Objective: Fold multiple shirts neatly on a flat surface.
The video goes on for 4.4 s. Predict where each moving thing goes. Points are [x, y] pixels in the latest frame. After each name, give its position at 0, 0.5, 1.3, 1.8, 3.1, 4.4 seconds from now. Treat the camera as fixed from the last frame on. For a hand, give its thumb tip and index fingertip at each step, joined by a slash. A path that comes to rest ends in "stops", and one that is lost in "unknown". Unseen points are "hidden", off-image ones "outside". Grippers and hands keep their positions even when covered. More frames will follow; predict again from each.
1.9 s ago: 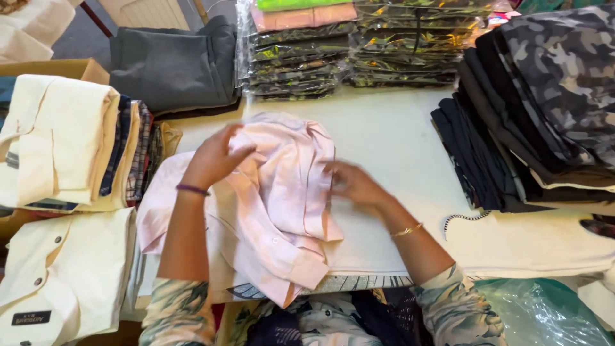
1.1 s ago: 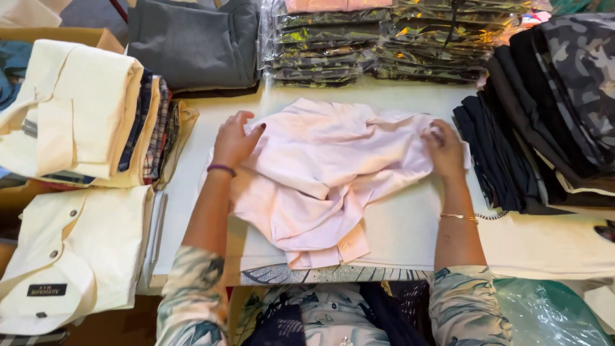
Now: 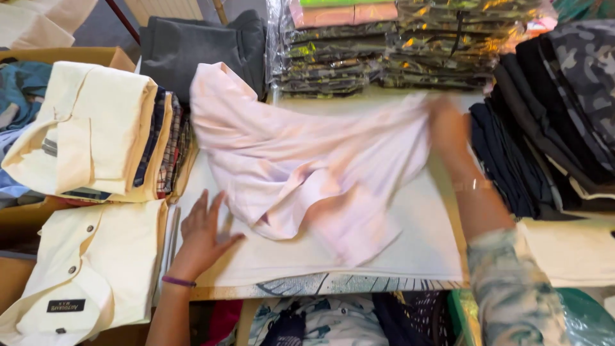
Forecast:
pale pink long-sleeved shirt: [307, 168] [331, 161] [308, 177] [334, 184] [337, 181] [339, 188]
left hand: [246, 241]/[226, 192] [284, 235]/[257, 186] [188, 223]/[175, 201] [168, 266]/[177, 258] [232, 115]/[190, 95] [301, 115]/[297, 111]
right hand: [436, 112]/[427, 107] [374, 189]/[371, 168] [423, 180]/[415, 170] [567, 181]/[548, 186] [430, 149]/[439, 143] [429, 164]/[416, 148]

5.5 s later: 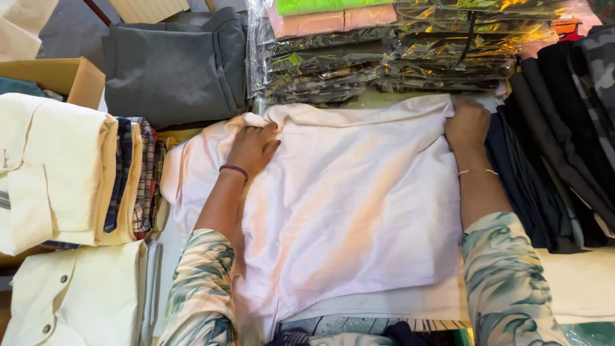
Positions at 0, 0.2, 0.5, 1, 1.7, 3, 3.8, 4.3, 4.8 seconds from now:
pale pink long-sleeved shirt: [341, 202] [337, 201] [323, 204] [325, 215] [327, 202] [342, 208] [339, 206] [332, 209] [328, 202]
left hand: [277, 144]/[275, 126] [258, 150]/[249, 119] [178, 239]/[167, 220] [176, 238]/[170, 229] [274, 224]/[269, 193] [299, 230]/[298, 196] [297, 211]/[294, 180] [225, 321]/[207, 310] outside/[216, 320]
right hand: [453, 112]/[459, 100] [435, 141]/[452, 107] [471, 236]/[489, 220] [510, 248]/[525, 252] [392, 229]/[399, 196] [359, 241]/[360, 207] [408, 211]/[417, 181] [459, 204]/[474, 179] [384, 235]/[381, 204]

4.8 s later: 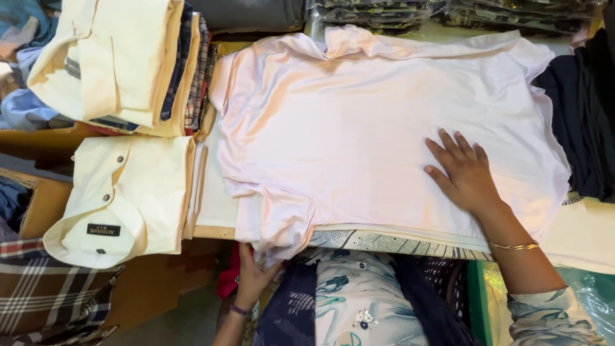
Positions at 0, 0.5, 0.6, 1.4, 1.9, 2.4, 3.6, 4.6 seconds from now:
pale pink long-sleeved shirt: [375, 135] [380, 138] [379, 139] [381, 111] [384, 112] [380, 104] [381, 101] [378, 106]
left hand: [279, 262]/[252, 233] [249, 292]/[246, 259] [239, 295]/[231, 245] [234, 37]/outside [290, 81]/[283, 55] [258, 131]/[227, 114] [354, 147]/[361, 119] [350, 150]/[356, 124]
right hand: [427, 170]/[428, 141] [430, 171]/[433, 143] [430, 171]/[434, 143] [545, 165]/[550, 150] [519, 132]/[532, 117] [525, 129]/[540, 110] [388, 144]/[393, 114] [480, 131]/[500, 107]

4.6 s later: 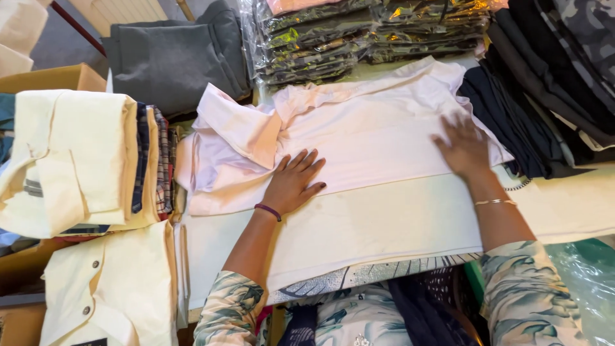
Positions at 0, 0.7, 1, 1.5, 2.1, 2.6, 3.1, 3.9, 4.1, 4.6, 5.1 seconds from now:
pale pink long-sleeved shirt: [336, 139] [343, 143] [341, 144] [332, 147] [334, 145] [324, 145] [335, 143] [335, 139] [341, 148] [346, 140] [343, 146]
left hand: [323, 186]/[322, 160] [248, 140]/[244, 136] [346, 146]/[344, 134] [234, 192]/[220, 169] [221, 195]/[216, 185] [202, 190]/[197, 182] [317, 159]/[309, 140] [341, 159]/[342, 136] [335, 163]/[320, 131] [343, 160]/[340, 136] [273, 141]/[271, 133]
right hand: [427, 140]/[436, 117] [386, 175]/[383, 153] [373, 165]/[385, 120] [448, 66]/[464, 41] [462, 92]/[483, 74] [444, 131]/[460, 95] [363, 161]/[362, 134] [362, 165]/[354, 148] [375, 167]/[379, 126] [365, 169]/[361, 143] [404, 136]/[408, 117]

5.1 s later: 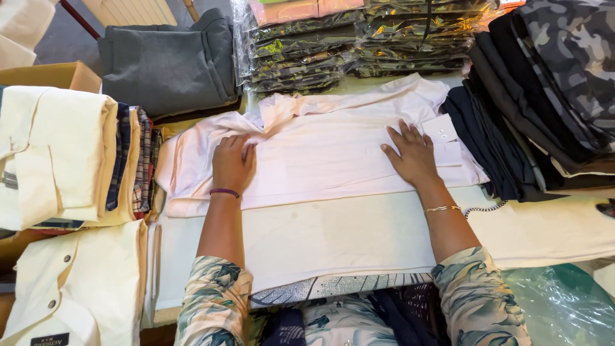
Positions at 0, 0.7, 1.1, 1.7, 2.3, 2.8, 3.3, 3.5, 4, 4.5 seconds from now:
pale pink long-sleeved shirt: [322, 154] [322, 159] [323, 157] [315, 162] [304, 166] [315, 166] stops
left hand: [252, 145]/[250, 137] [320, 117]/[319, 113] [301, 147]/[297, 124] [115, 81]/[107, 86] [247, 141]/[233, 132] [209, 161]/[202, 144] [220, 133]/[199, 121] [223, 139]/[202, 128] [214, 126]/[209, 131] [197, 125]/[191, 119]
right hand: [383, 147]/[389, 128] [361, 142]/[356, 122] [359, 128]/[352, 124] [359, 131]/[353, 123] [360, 143]/[356, 135] [405, 132]/[403, 125] [450, 153]/[447, 144] [453, 148]/[452, 139] [398, 136]/[405, 120] [399, 141]/[406, 124]

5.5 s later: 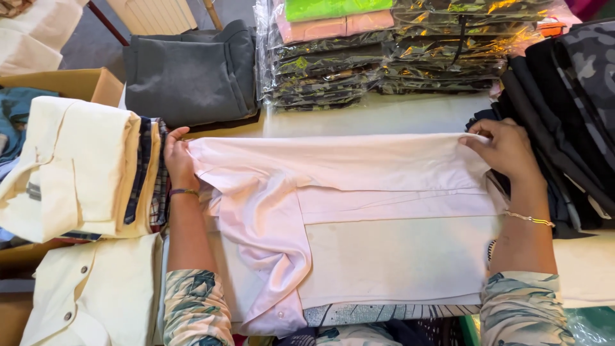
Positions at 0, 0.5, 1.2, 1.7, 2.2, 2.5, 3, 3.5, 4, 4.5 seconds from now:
left hand: [186, 143]/[189, 132] [201, 144]/[202, 134] [207, 144]/[202, 133] [202, 143]/[207, 137] [223, 131]/[223, 118] [244, 149]/[237, 135] [278, 162]/[264, 131] [243, 149]/[223, 133] [244, 152]/[226, 133] [225, 140]/[225, 139]
right hand: [462, 141]/[473, 135] [423, 122]/[425, 108] [408, 181]/[403, 160] [387, 147]/[394, 127] [386, 143]/[399, 121] [412, 140]/[428, 123] [334, 169]/[335, 147] [394, 141]/[414, 121] [415, 139]/[439, 123] [293, 329]/[263, 292]

